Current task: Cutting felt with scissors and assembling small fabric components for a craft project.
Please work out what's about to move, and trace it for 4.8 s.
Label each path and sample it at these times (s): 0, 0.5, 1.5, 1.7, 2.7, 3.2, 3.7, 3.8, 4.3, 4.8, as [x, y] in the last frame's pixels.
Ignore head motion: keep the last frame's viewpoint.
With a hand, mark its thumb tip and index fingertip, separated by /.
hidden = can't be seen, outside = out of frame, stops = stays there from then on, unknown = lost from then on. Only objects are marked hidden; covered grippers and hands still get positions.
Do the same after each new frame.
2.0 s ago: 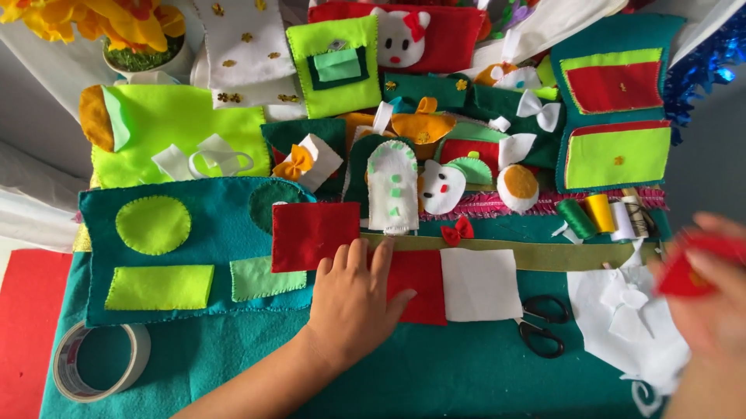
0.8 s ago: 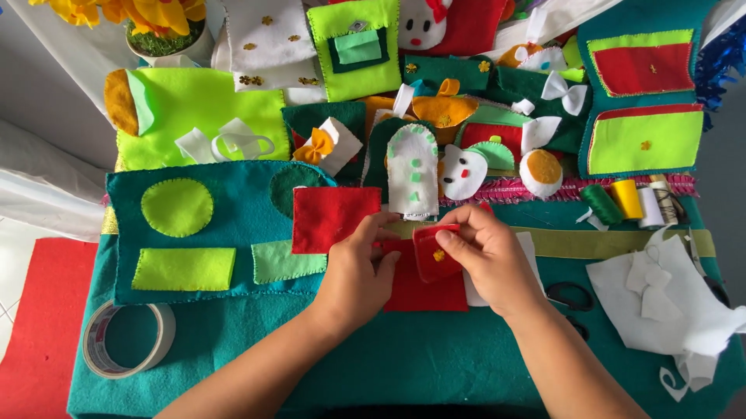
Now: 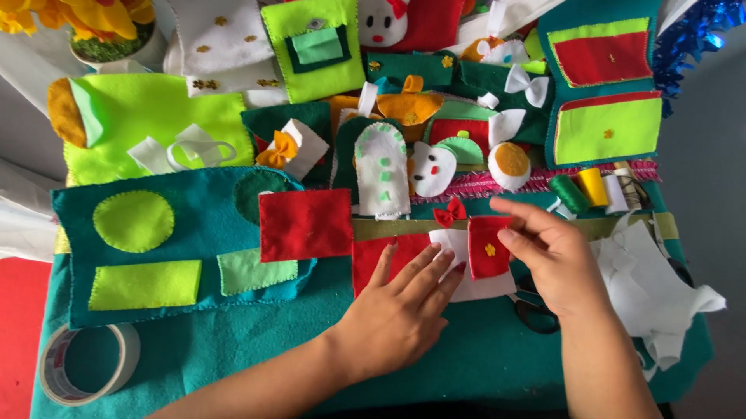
small red felt pocket with gold flower: [490, 247] [464, 263] [458, 258] [457, 256] [453, 257] [442, 253] [450, 256] [456, 255] stops
left hand: [443, 325]/[460, 274] [460, 346]/[469, 286] [455, 273]/[460, 244] [456, 273]/[452, 244] [432, 277]/[432, 234] [445, 293]/[446, 253] [447, 290]/[445, 256] [432, 286]/[433, 253] [381, 295]/[352, 263] [378, 292]/[359, 250]
right hand: [503, 233]/[497, 199] [479, 251]/[483, 239] [467, 245]/[466, 231] [470, 238]/[474, 224] [441, 305]/[469, 231] [429, 300]/[444, 241] [434, 292]/[468, 233] [439, 283]/[480, 228] [498, 268]/[511, 270] [498, 261]/[509, 234]

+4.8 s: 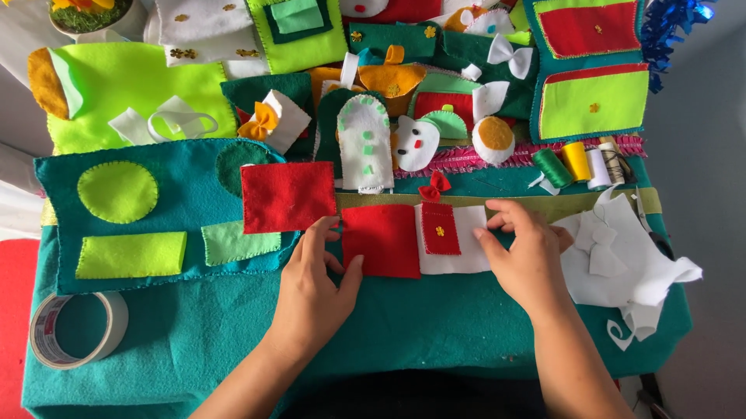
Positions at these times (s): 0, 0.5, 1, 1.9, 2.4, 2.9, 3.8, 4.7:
small red felt pocket with gold flower: [441, 229] [443, 228] [435, 245] [462, 237] [474, 224] [490, 202] stops
red and white felt strip: [417, 240] [421, 238] [412, 252] [410, 261] [404, 262] [403, 263] [407, 255] [407, 255]
black-handled scissors: [516, 249] [516, 249] [516, 249] [516, 249] [516, 249] [516, 249] [516, 249] [569, 288]
roll of white tape: [79, 328] [79, 328] [79, 328] [79, 328] [79, 328] [79, 328] [79, 328] [134, 312]
left hand: [357, 260]/[339, 220] [353, 255]/[358, 227] [346, 259]/[341, 229] [328, 269]/[328, 234] [342, 271]/[351, 245] [438, 311]/[458, 257] [332, 236]/[323, 218] [183, 347]/[134, 257]
right hand: [478, 232]/[489, 206] [493, 216]/[494, 209] [453, 246]/[465, 225] [483, 241]/[484, 244] [488, 240]/[497, 239] [497, 226]/[500, 227] [535, 310]/[546, 273] [573, 325]/[588, 292]

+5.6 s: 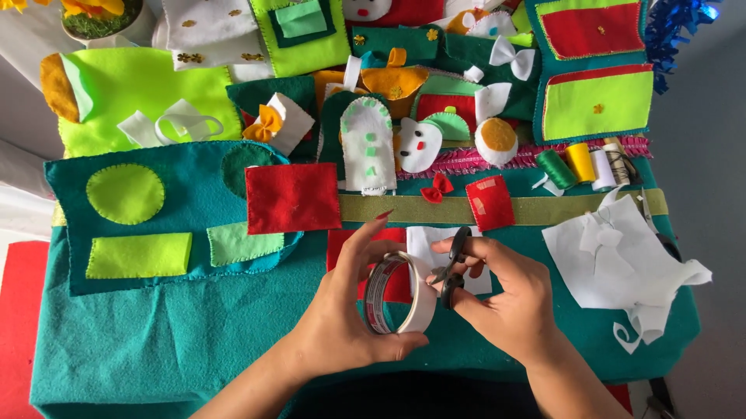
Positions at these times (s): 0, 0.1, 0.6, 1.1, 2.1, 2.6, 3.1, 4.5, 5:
black-handled scissors: [452, 268] [462, 257] [484, 292] [513, 253] [461, 316] [469, 303] [433, 333] [584, 260] [584, 260]
roll of white tape: [400, 296] [406, 308] [395, 305] [403, 328] [405, 323] [330, 314] [208, 348] stops
small piece of white tape: hidden hidden hidden hidden [447, 277] [448, 272] [408, 322] [457, 312] hidden
left hand: [424, 344]/[386, 215] [423, 358]/[394, 226] [415, 351]/[384, 234] [406, 376]/[410, 269] [426, 372]/[395, 252] [349, 351]/[334, 257] [402, 320]/[405, 311] [455, 312]/[439, 271] [444, 319]/[432, 251]
right hand: [436, 281]/[443, 248] [447, 265]/[456, 242] [461, 326]/[472, 270] [469, 277]/[477, 260] [443, 358]/[459, 344] [446, 342]/[477, 309] [418, 365]/[440, 317] [461, 311]/[453, 313] [459, 241]/[457, 238]

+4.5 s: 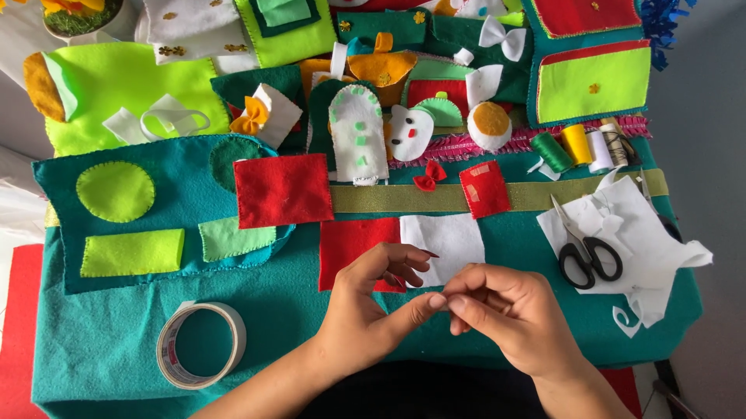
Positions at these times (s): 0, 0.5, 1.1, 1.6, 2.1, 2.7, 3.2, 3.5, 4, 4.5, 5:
red and white felt strip: [401, 250] [401, 250] [401, 250] [401, 250] [401, 250] [404, 252] [427, 252] [431, 253] [424, 252] stops
small piece of white tape: [446, 300] hidden hidden [423, 230] hidden hidden hidden hidden hidden hidden hidden
left hand: [444, 300]/[428, 259] [439, 309]/[425, 240] [432, 311]/[430, 247] [429, 314]/[436, 255] [413, 252]/[420, 199] [411, 243]/[408, 237] [432, 249]/[433, 255] [440, 250]/[436, 253] [437, 243]/[436, 243] [442, 246]/[434, 248] [437, 242]/[434, 245]
right hand: [452, 300]/[444, 302] [450, 229]/[448, 226] [426, 234]/[423, 235] [424, 260]/[420, 206] [447, 242]/[445, 237] [432, 243]/[428, 244] [443, 252]/[439, 262] [450, 253]/[443, 265] [451, 257]/[439, 262] stops

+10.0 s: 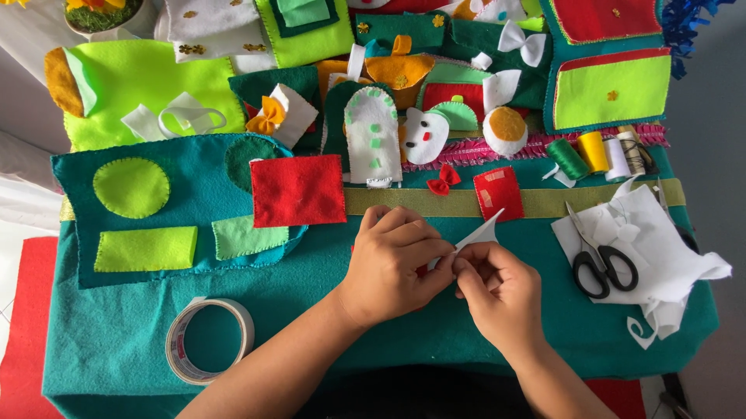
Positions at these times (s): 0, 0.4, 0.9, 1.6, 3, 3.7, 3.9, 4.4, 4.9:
small red felt pocket with gold flower: [499, 193] [499, 193] [499, 193] [499, 193] [475, 239] [428, 260] stops
red and white felt strip: [448, 256] [447, 256] [445, 256] [420, 252] [408, 278] stops
small piece of white tape: hidden hidden hidden [523, 258] [594, 246] stops
left hand: [451, 249]/[450, 255] [452, 250]/[455, 254] [448, 251]/[452, 254] [419, 220]/[420, 201] [405, 309]/[398, 289] [407, 311]/[396, 285] [406, 311]/[399, 283] [404, 306]/[410, 273] [400, 305]/[407, 282]
right hand: [458, 264]/[454, 266] [459, 262]/[455, 263] [459, 261]/[458, 267] [531, 269]/[525, 273] [491, 241]/[487, 201] [447, 258]/[450, 261] [448, 260]/[451, 261] [451, 258]/[453, 262] [441, 265]/[448, 251]

